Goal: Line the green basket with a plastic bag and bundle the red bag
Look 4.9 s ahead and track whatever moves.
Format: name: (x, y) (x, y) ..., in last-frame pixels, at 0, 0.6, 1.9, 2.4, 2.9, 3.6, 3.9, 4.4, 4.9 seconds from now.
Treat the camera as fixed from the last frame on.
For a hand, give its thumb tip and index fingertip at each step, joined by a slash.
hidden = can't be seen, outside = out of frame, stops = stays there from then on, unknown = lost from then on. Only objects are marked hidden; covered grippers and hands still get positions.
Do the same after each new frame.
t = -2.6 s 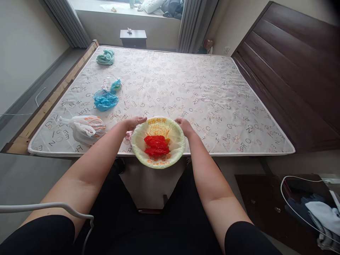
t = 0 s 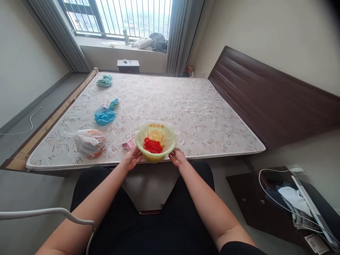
translucent white plastic bag with red contents: (156, 140) (156, 141) (154, 143) (151, 142) (151, 150) (154, 149) (154, 152) (154, 156) (155, 156)
left hand: (139, 146)/(138, 147) (138, 147)/(136, 144) (128, 142)/(127, 143) (122, 129)/(124, 136) (150, 135)/(149, 136) (154, 146)/(151, 138) (152, 143)/(154, 141) (153, 142)/(151, 150) (155, 146)/(155, 152)
right hand: (170, 147)/(173, 147) (175, 145)/(177, 146) (182, 140)/(184, 145) (170, 135)/(172, 140) (151, 137)/(153, 135) (158, 130)/(163, 131) (159, 130)/(157, 132) (152, 143)/(152, 142) (154, 142)/(149, 140)

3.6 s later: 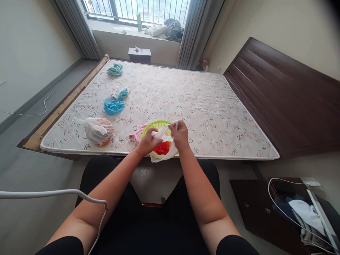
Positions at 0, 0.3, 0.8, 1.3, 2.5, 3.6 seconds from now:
translucent white plastic bag with red contents: (162, 145) (162, 147) (162, 151) (162, 151) (163, 150) (161, 139)
left hand: (163, 141)/(160, 133) (161, 138)/(163, 136) (162, 137)/(159, 145) (164, 141)/(163, 147) (164, 144)/(162, 144) (138, 146)/(138, 148)
right hand: (168, 125)/(173, 127) (169, 125)/(167, 127) (160, 138)/(160, 136) (162, 137)/(157, 135) (163, 143)/(159, 138) (193, 130)/(195, 131)

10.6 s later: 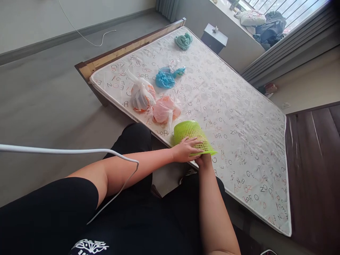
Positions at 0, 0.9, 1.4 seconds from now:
green plastic basket: (193, 139) (208, 145) (207, 146)
left hand: (198, 157)/(204, 154) (192, 154)/(206, 146) (190, 154)/(206, 147)

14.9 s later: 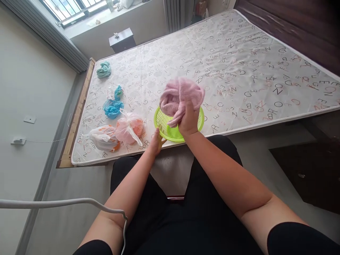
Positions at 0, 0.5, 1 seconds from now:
green plastic basket: (178, 124) (183, 120) (189, 117)

